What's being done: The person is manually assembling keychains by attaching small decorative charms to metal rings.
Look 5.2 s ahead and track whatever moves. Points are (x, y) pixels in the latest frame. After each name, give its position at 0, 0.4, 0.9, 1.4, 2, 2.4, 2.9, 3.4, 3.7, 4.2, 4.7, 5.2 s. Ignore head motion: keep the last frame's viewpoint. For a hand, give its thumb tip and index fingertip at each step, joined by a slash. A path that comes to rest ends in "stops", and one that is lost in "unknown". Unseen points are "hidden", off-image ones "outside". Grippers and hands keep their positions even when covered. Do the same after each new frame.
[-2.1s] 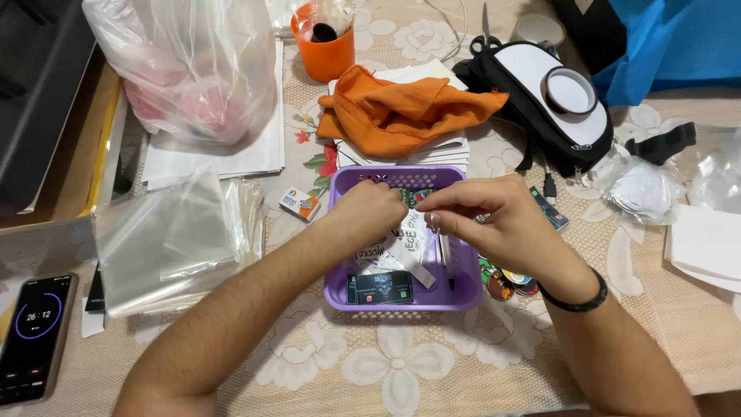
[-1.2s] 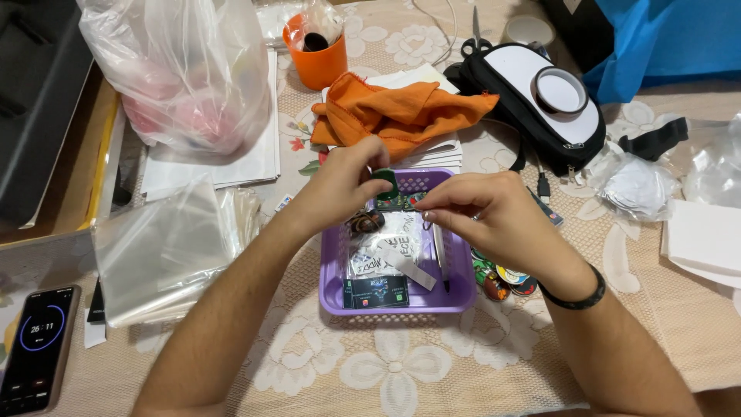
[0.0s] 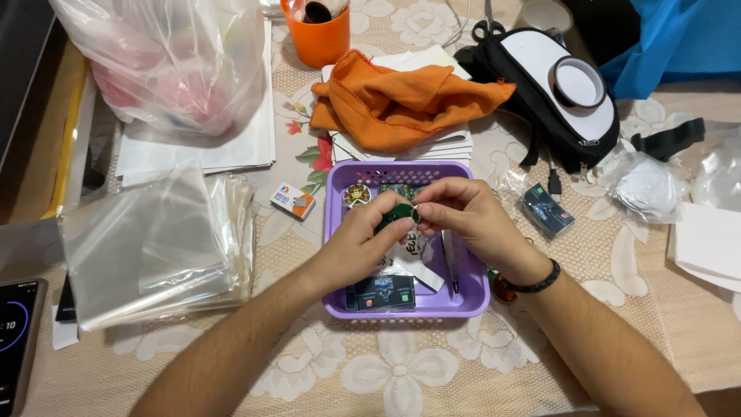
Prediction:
green charm: (397, 214) (403, 216) (406, 219) (402, 227) (396, 235) (413, 244) (397, 214) (399, 217) (394, 218) (385, 218) (386, 214) (448, 204)
metal key ring: (416, 214) (419, 218) (421, 221) (419, 226) (413, 231) (416, 238) (417, 217) (417, 222) (420, 218) (414, 220) (412, 221) (465, 190)
left hand: (411, 218)/(415, 223) (413, 216)/(419, 221) (413, 222)/(419, 225) (414, 231)/(411, 233) (410, 234)/(396, 243) (417, 249)/(406, 257) (415, 220)/(413, 214) (413, 221)/(410, 215) (423, 234)/(425, 241) (416, 229)/(409, 217) (410, 223)/(404, 207) (414, 224)/(416, 213)
right hand: (418, 208)/(414, 202) (422, 210)/(420, 207) (422, 215)/(419, 212) (420, 221)/(418, 217) (417, 228)/(415, 226) (418, 229)/(416, 231) (417, 212)/(410, 210) (422, 209)/(411, 213) (422, 211)/(416, 207) (419, 209)/(417, 210) (418, 212)/(416, 209) (468, 196)/(467, 195)

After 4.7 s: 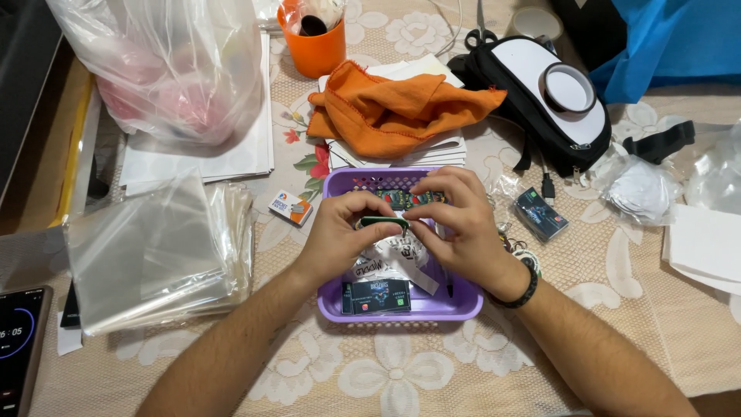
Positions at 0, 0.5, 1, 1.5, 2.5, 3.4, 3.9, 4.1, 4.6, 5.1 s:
green charm: (381, 220) (440, 209) (507, 260) (497, 262) stops
metal key ring: (404, 226) (454, 196) (494, 240) hidden hidden hidden hidden hidden hidden hidden
orange cloth: (395, 110) (395, 110) (395, 110) (395, 110) outside (396, 116) stops
small clear bag of key rings: (500, 190) (500, 190) (500, 190) (500, 190) (500, 190) (500, 190) (496, 205) (494, 207) stops
left hand: (402, 229)/(397, 213) (406, 229)/(407, 219) (400, 225)/(406, 219) (401, 227)/(407, 220) (401, 239)/(409, 233) (406, 243)/(413, 241) (409, 246)/(416, 244) (408, 248)/(413, 247) stops
right hand: (410, 217)/(407, 214) (456, 201)/(456, 200) (497, 243)/(498, 238) (488, 198)/(498, 181) outside (490, 199)/(499, 187) (494, 207)/(505, 200) (489, 209)/(499, 200) (489, 211)/(508, 206) (490, 205)/(496, 199)

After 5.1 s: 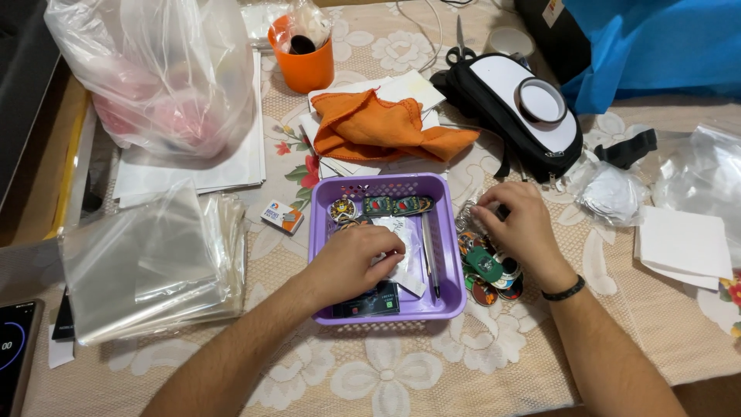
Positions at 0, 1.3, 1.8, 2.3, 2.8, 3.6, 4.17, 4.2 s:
small clear bag of key rings: (469, 212) (407, 241) (403, 233) (401, 234) (403, 226) (471, 192) stops
left hand: (399, 256)/(402, 256) (393, 253)/(397, 230) (395, 246)/(398, 218) (396, 250)/(398, 218) (395, 244)/(397, 214) (389, 236)/(391, 211) (401, 247)/(404, 226) (401, 248)/(405, 226)
right hand: (473, 211)/(478, 205) (434, 222)/(442, 230) (406, 245)/(405, 232) (403, 248)/(404, 243) (424, 235)/(441, 233) (496, 160)/(499, 168) (405, 258)/(417, 239) (404, 261)/(417, 240)

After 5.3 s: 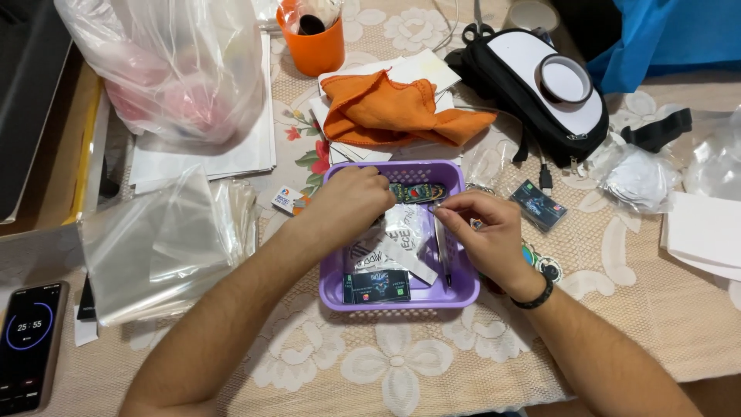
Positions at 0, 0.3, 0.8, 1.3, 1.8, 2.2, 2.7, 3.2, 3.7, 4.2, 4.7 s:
metal key ring: (434, 207) (431, 212) (432, 211) (429, 211) (425, 224) (425, 227) (415, 238) (425, 231) (421, 234) (421, 239) (420, 247)
dark brown charm: hidden hidden hidden (399, 200) (411, 214) (398, 220) (389, 242) (404, 228) (406, 230) (405, 235) (401, 243)
left hand: (378, 199)/(382, 206) (384, 210)/(391, 197) (374, 212)/(389, 182) (392, 189)/(393, 178) (400, 228)/(409, 205) (403, 223)/(408, 219) (415, 252)/(417, 246) (405, 227)/(413, 233) (413, 229)/(416, 238) (412, 237)/(416, 240) (414, 248)/(405, 249)
right hand: (436, 210)/(440, 207) (434, 212)/(437, 210) (435, 211)/(438, 207) (433, 211)/(435, 203) (428, 222)/(428, 197) (426, 222)/(426, 213) (419, 237)/(417, 217) (430, 226)/(424, 218) (426, 228)/(423, 221) (425, 234)/(420, 229) (428, 240)/(427, 210)

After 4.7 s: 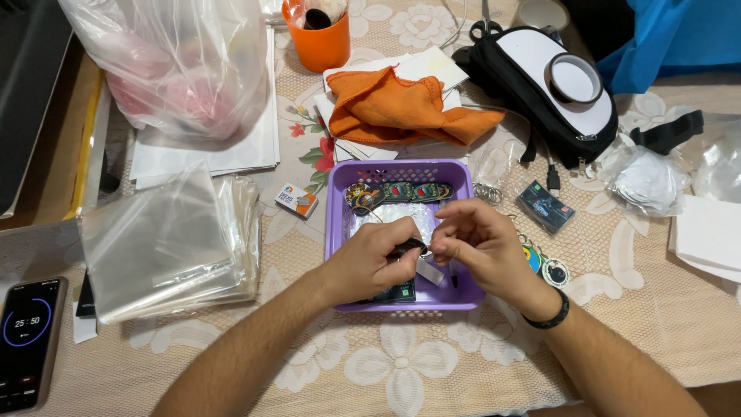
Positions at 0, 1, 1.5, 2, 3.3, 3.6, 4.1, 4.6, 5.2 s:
metal key ring: (428, 249) (431, 253) (425, 244) (426, 248) (431, 243) (429, 249) (486, 209) (501, 226) hidden
dark brown charm: (410, 246) (417, 250) (404, 231) (403, 236) (409, 250) (405, 246) (482, 239) (500, 235) (492, 232)
left hand: (423, 250)/(413, 252) (432, 252)/(426, 251) (422, 240)/(417, 232) (421, 242)/(423, 235) (427, 256)/(428, 251) (426, 257)/(425, 250) (427, 251)/(432, 246) (411, 226)/(418, 222) (413, 231)/(420, 225)
right hand: (436, 242)/(435, 212) (429, 245)/(424, 235) (429, 240)/(419, 233) (430, 238)/(426, 240) (431, 238)/(430, 243) (431, 242)/(430, 240) (477, 205)/(470, 212) (501, 221)/(502, 223) (495, 170)/(506, 139)

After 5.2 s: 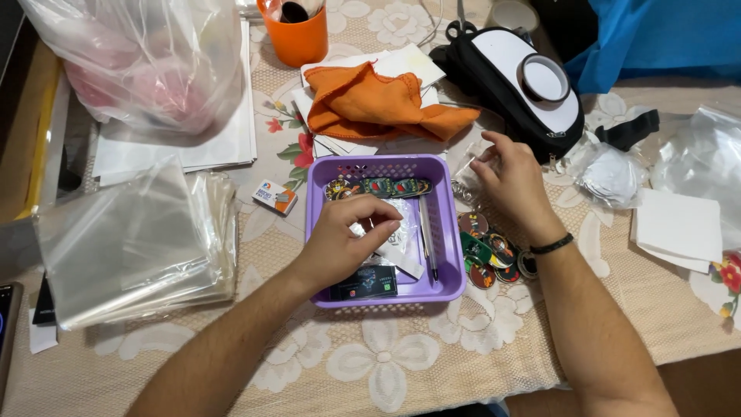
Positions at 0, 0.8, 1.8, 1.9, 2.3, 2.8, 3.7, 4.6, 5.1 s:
small clear bag of key rings: (469, 180) (399, 231) (389, 226) (388, 225) (389, 225) (387, 223) (477, 180) stops
metal key ring: hidden hidden hidden hidden (412, 226) (414, 223) hidden (427, 203) (419, 213)
left hand: (396, 223)/(403, 217) (408, 252)/(417, 206) (401, 241)/(413, 201) (400, 240)/(410, 199) (399, 238)/(409, 200) (400, 236)/(408, 199) (395, 223)/(394, 188) (352, 202)/(362, 204) (354, 196)/(366, 182)
right hand: (473, 165)/(483, 135) (416, 231)/(439, 197) (408, 241)/(412, 231) (412, 236)/(417, 228) (415, 232)/(417, 219) (416, 224)/(416, 211) (478, 170)/(483, 164) (424, 203)/(429, 193) (419, 214)/(417, 206)

